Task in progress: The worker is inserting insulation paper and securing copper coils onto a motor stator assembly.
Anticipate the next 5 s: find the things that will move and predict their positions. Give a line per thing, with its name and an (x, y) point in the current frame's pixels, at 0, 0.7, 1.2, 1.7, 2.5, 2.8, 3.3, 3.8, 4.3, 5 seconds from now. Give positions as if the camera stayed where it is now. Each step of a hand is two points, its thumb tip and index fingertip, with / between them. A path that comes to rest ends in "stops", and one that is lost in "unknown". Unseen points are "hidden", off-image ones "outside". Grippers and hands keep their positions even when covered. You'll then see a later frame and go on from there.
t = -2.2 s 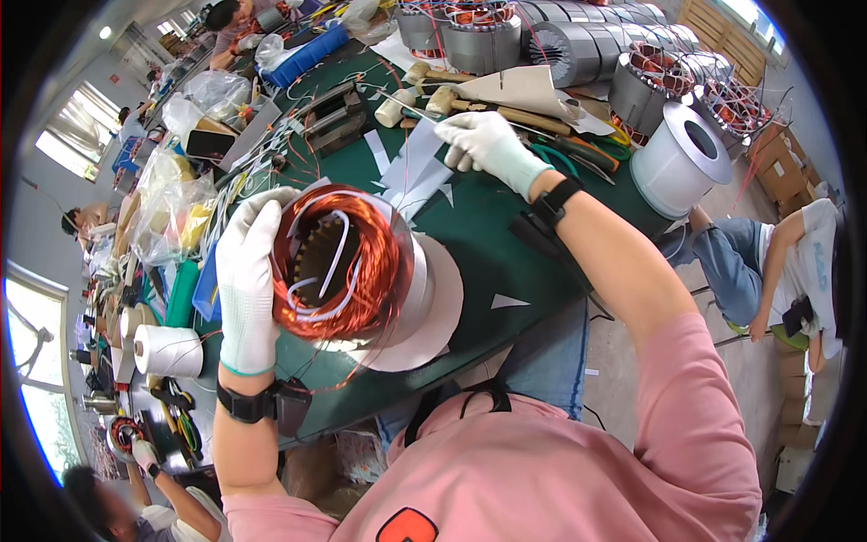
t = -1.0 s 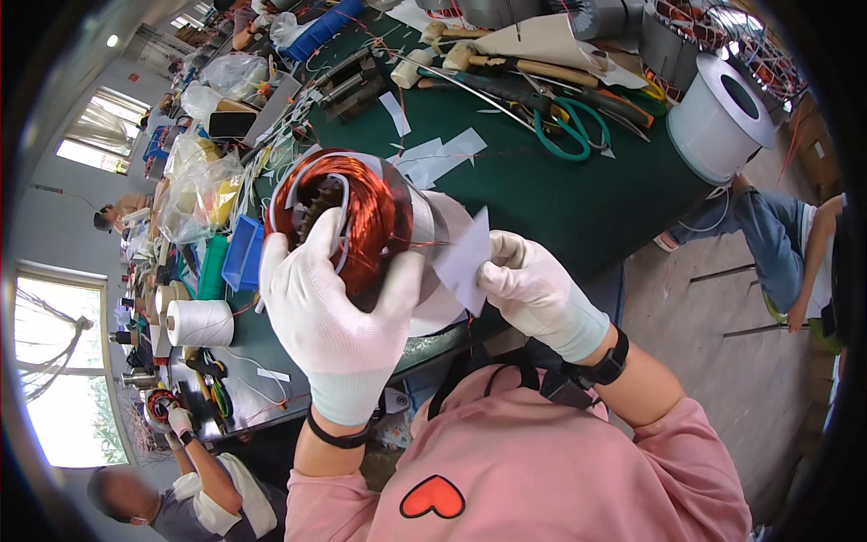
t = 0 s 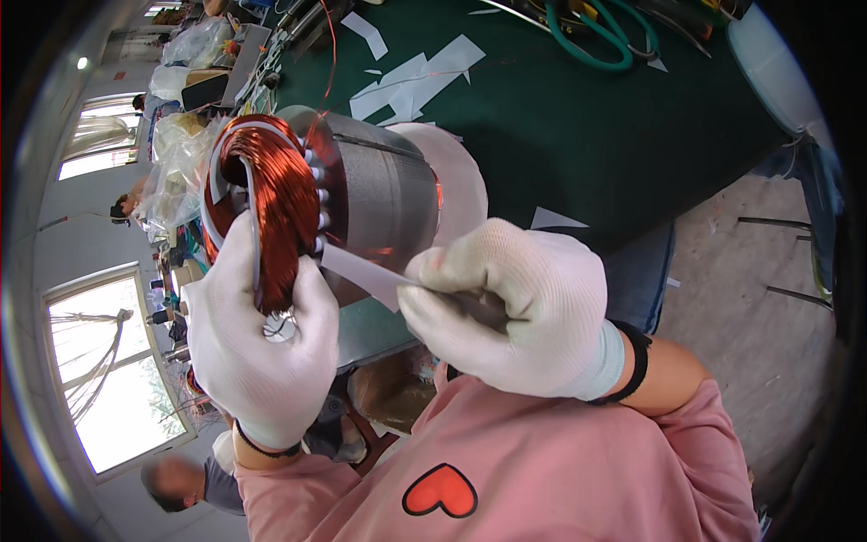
steel motor stator with copper windings: (322, 210) (265, 223) (296, 216) (320, 210) (332, 226) (324, 227) (323, 225) (318, 213) (311, 204) (277, 218)
white insulation paper strip: (373, 278) (347, 163) (320, 93) (309, 55) hidden hidden hidden (345, 119) (355, 130) (319, 136)
left hand: (286, 263)/(250, 211) (217, 122)/(253, 95) (215, 114)/(268, 112) (189, 131)/(234, 131) (186, 142)/(231, 153) (185, 144)/(230, 155) (180, 138)/(231, 149) (217, 129)/(235, 93) (202, 244)/(202, 228) (226, 120)/(267, 110)
right hand: (416, 286)/(440, 282) (374, 203)/(377, 204) (325, 98)/(341, 100) (326, 84)/(344, 76) (291, 98)/(332, 75) (290, 89)/(319, 77) (277, 96)/(304, 68) (282, 78)/(308, 67) (269, 101)/(317, 82) (245, 127)/(266, 107)

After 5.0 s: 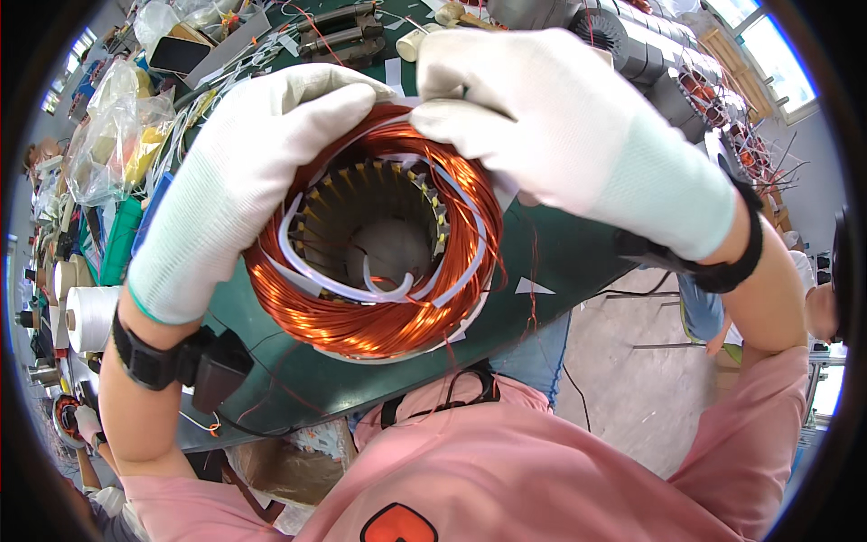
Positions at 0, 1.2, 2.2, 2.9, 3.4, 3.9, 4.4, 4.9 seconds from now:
steel motor stator with copper windings: (375, 233) (377, 248) (371, 241) (371, 242) (374, 236) (382, 240) (356, 254) (390, 244)
white insulation paper strip: (499, 179) (501, 166) (437, 133) (442, 135) (454, 125) (468, 118) stops
long thin metal tool: (474, 70) (474, 70) (474, 70) (620, 72) (592, 87) (500, 72) (234, 54) (498, 10)
left hand: (371, 89)/(385, 109) (417, 109)/(383, 124) (381, 101)/(354, 129) (386, 99)/(364, 129) (352, 93)/(368, 119) (384, 98)/(371, 130) (363, 134)/(364, 119) (408, 108)/(381, 121)
right hand: (428, 119)/(445, 115) (448, 116)/(477, 132) (625, 99)/(610, 109) (585, 45)/(537, 26) (711, 23)/(655, 37) outside/(524, 26) (250, 96)/(311, 84) (515, 78)/(512, 91)

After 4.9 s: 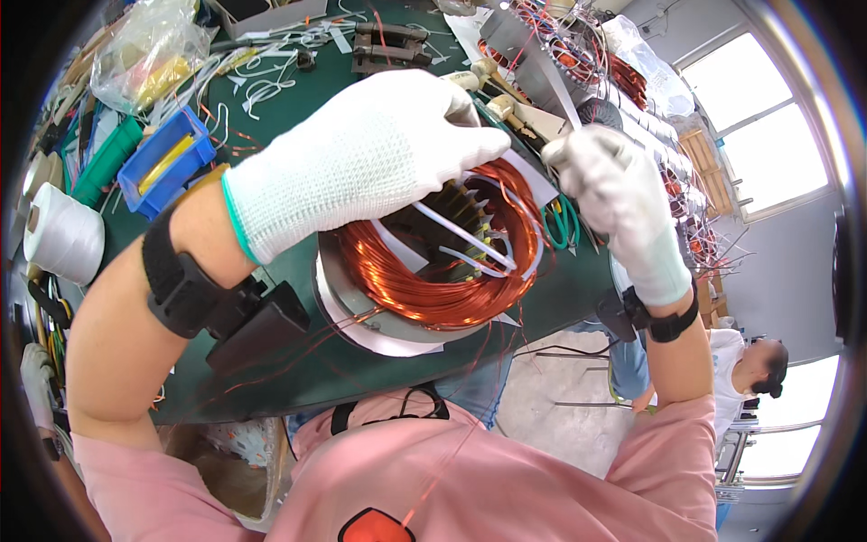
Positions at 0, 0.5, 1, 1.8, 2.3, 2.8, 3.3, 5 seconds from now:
steel motor stator with copper windings: (433, 244) (430, 247) (439, 243) (430, 245) (429, 234) (434, 230) (378, 239) (476, 252)
white insulation paper strip: (528, 172) hidden hidden hidden (507, 182) (505, 177) hidden (522, 171)
white insulation paper strip: (498, 190) (498, 190) (498, 190) (498, 190) (498, 190) (498, 190) (498, 190) (498, 343)
long thin metal tool: (564, 98) (545, 134) (555, 138) (540, 148) (541, 150) (526, 211) (500, 128) (482, 141)
left hand: (498, 145)/(453, 144) (438, 137)/(466, 119) (501, 150)/(463, 152) (528, 116)/(477, 163) (424, 103)/(417, 112) (427, 103)/(420, 114) (359, 97)/(364, 97) (454, 155)/(468, 111)
right hand: (564, 152)/(552, 158) (538, 170)/(529, 169) (542, 165)/(540, 153) (527, 184)/(532, 188) (522, 145)/(514, 123) (487, 119)/(465, 112) (499, 190)/(493, 163) (488, 328)/(509, 316)

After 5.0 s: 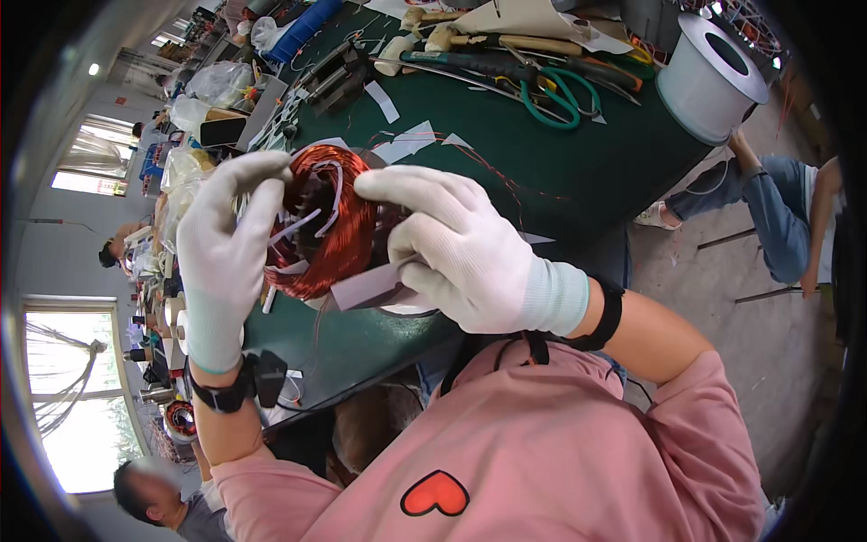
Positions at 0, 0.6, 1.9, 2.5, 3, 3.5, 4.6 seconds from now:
steel motor stator with copper windings: (332, 224) (336, 222) (341, 224) (355, 222) (376, 230) (362, 226) (371, 218)
white insulation paper strip: (325, 145) hidden (303, 149) hidden hidden hidden hidden
white insulation paper strip: (368, 286) (393, 221) (361, 172) (298, 169) (309, 167) (320, 166) (292, 174)
left hand: (272, 188)/(273, 150) (291, 159)/(293, 132) (275, 207)/(298, 201) (302, 144)/(333, 148) (342, 151)/(333, 145) (265, 154)/(287, 139) (277, 149)/(306, 136)
right hand: (413, 267)/(406, 252) (429, 215)/(424, 206) (393, 165)/(400, 157) (399, 137)/(405, 134) (414, 131)/(422, 125) (420, 133)/(429, 130) (367, 111)/(388, 107)

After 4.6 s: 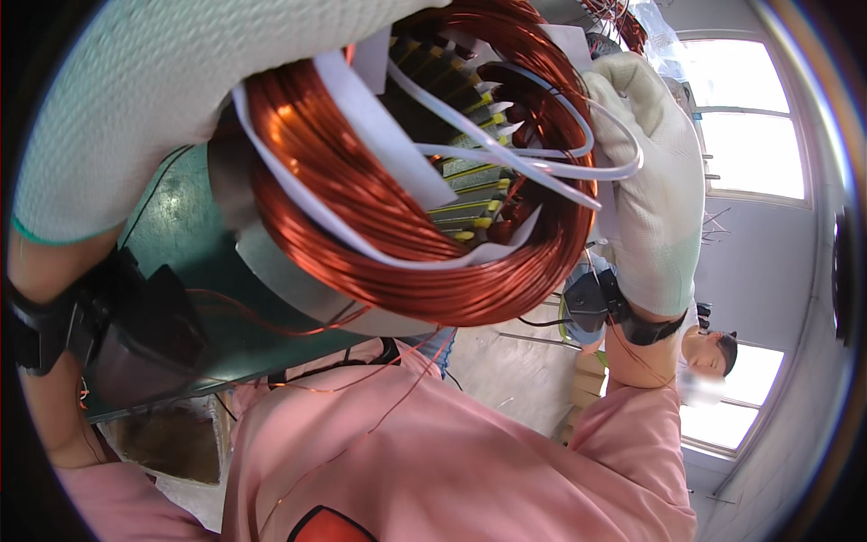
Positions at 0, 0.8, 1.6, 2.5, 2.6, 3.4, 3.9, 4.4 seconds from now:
steel motor stator with copper windings: (413, 169) (410, 156) (390, 146) (405, 159) (417, 176) (413, 155) (404, 142) (392, 157)
white insulation paper strip: (572, 54) (583, 94) (509, 13) (537, 36) (556, 52) (515, 88) (523, 85) (526, 84)
long thin metal tool: (460, 46) (460, 46) (460, 46) (460, 46) (460, 46) (460, 46) (512, 19) (729, 173)
left hand: outside outside outside (567, 17)/(471, 0) (605, 26)/(502, 15) (489, 4)/(458, 3) outside (507, 18)/(463, 13)
right hand: (579, 77)/(566, 85) (555, 51)/(556, 67) (558, 17)/(566, 34) (556, 53)/(550, 73) (562, 58)/(552, 82) (593, 147)/(586, 140) (528, 65)/(527, 60) (783, 207)/(743, 146)

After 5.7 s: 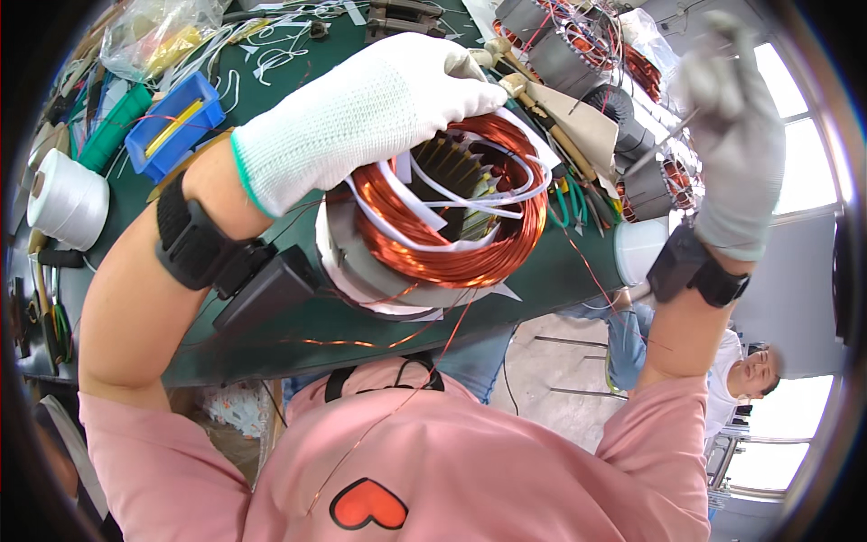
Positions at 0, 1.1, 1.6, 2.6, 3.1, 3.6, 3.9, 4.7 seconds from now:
steel motor stator with copper windings: (440, 214) (430, 208) (423, 199) (441, 187) (433, 198) (430, 195) (449, 199) (449, 199)
white insulation paper strip: (531, 138) (527, 115) (511, 120) (515, 169) (460, 101) (458, 97) (490, 103) hidden
white insulation paper strip: (500, 136) (500, 136) (500, 136) (500, 136) (500, 136) (538, 123) (669, 111) (716, 324)
long thin metal tool: (673, 133) (557, 110) (537, 107) (478, 121) (478, 121) (478, 121) (478, 121) hidden
left hand: (492, 98)/(464, 101) (503, 106)/(480, 99) (502, 93)/(486, 94) (441, 74)/(437, 91) (407, 67)/(405, 76) (404, 71)/(403, 73) (514, 30)/outside (383, 395)/(347, 356)
right hand: (720, 47)/(680, 47) (538, 128)/(542, 129) (535, 150)/(518, 155) (493, 94)/(478, 89) (481, 158)/(473, 143) (498, 128)/(500, 115) (596, 102)/(597, 86) (632, 276)/(592, 248)

